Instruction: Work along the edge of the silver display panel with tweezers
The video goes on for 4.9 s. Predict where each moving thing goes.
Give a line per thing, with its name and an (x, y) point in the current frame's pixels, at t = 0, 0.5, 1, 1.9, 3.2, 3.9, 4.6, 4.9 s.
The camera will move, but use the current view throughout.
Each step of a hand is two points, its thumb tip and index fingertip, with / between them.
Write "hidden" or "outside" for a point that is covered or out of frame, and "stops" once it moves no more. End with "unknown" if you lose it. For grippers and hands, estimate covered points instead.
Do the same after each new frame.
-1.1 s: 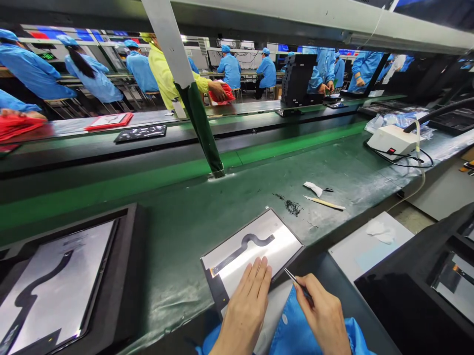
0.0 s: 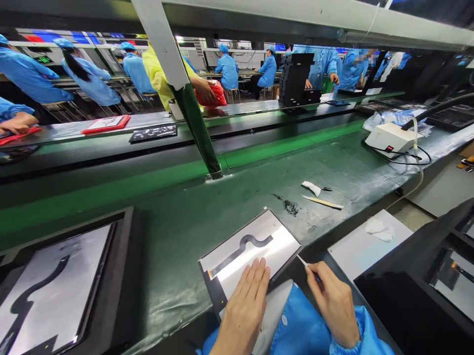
metal tweezers: (307, 267) (294, 280) (294, 280) (317, 258) (298, 274) (304, 269) (315, 256) (322, 249)
right hand: (311, 269)/(305, 274) (300, 283)/(294, 286) (300, 282)/(294, 288) (320, 259)/(315, 265) (304, 276)/(297, 283) (309, 271)/(303, 277) (319, 259)/(313, 264) (326, 251)/(321, 257)

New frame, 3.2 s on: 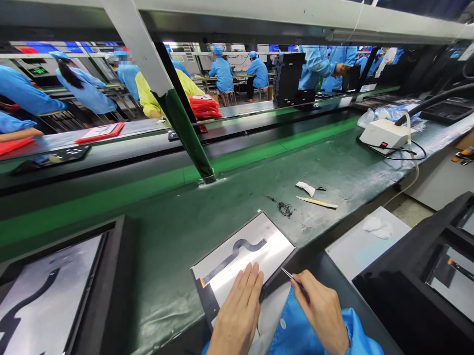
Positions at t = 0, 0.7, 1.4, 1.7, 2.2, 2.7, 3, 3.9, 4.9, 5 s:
metal tweezers: (292, 278) (298, 272) (309, 258) (316, 251) (330, 243) (339, 236) (338, 239) (295, 265) (300, 265) (298, 262)
left hand: (249, 295)/(265, 273) (249, 295)/(264, 273) (247, 295)/(265, 274) (249, 294)/(264, 273) (247, 294)/(265, 273) (248, 293)/(264, 272) (252, 295)/(264, 271) (290, 244)/(289, 252) (293, 253)/(292, 261) (294, 246)/(292, 251)
right hand: (298, 280)/(291, 287) (303, 275)/(297, 281) (313, 262)/(307, 267) (320, 253)/(315, 259) (329, 242)/(326, 247) (337, 231)/(332, 236) (333, 235)/(330, 243) (297, 264)/(299, 278) (296, 262)/(295, 272) (298, 262)/(299, 272)

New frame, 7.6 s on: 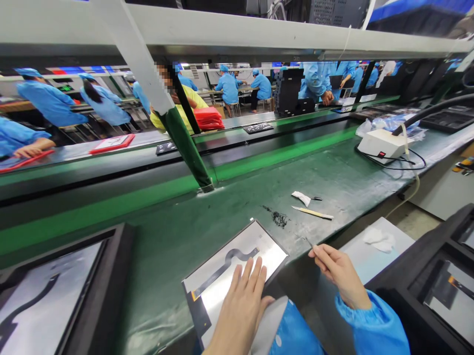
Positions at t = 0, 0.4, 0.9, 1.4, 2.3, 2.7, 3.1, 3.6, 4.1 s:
metal tweezers: (312, 247) (296, 255) (290, 267) (292, 268) (292, 272) (298, 267) (305, 256) (305, 245) (300, 235)
left hand: (267, 287)/(267, 268) (286, 256)/(284, 265) (282, 248)/(283, 256) (287, 252)/(288, 259) (269, 277)/(277, 259) stops
right hand: (313, 245)/(309, 257) (293, 248)/(302, 264) (291, 268)/(293, 278) (294, 267)/(293, 281) (295, 269)/(289, 283) (302, 265)/(296, 278) (308, 252)/(303, 265) (306, 241)/(304, 255) (300, 230)/(298, 243)

